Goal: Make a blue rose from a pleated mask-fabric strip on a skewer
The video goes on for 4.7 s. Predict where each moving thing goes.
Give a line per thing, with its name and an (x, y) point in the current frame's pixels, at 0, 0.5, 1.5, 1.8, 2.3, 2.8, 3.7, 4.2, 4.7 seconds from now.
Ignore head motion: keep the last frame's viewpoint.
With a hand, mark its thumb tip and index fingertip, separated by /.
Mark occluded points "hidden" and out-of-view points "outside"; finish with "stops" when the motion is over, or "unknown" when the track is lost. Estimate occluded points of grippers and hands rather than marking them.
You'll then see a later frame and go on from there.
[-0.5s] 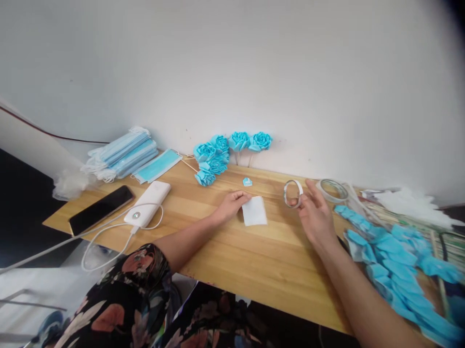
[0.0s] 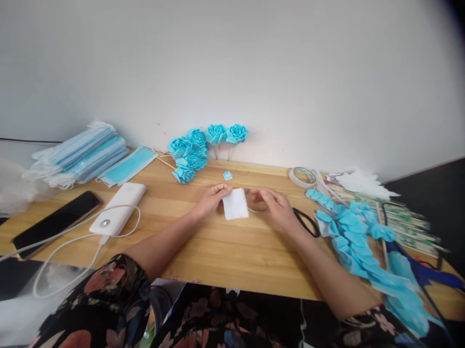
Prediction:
white and blue mask-fabric square: (235, 204) (237, 194) (240, 197) (241, 196) (243, 199) (243, 198) (234, 194) (226, 196) (232, 209)
left hand: (235, 188)/(230, 195) (230, 182)/(234, 186) (234, 186)/(229, 191) (241, 196)/(237, 191) (236, 197)/(235, 195) (232, 195)/(235, 195) (233, 185)/(229, 189) (235, 190)/(233, 190) (243, 203)/(244, 185)
right hand: (259, 191)/(249, 195) (243, 191)/(245, 196) (246, 196)/(244, 183) (246, 196)/(244, 182) (248, 197)/(248, 198) (251, 196)/(250, 196) (247, 194)/(241, 186) (244, 198)/(239, 192) (239, 201)/(236, 203)

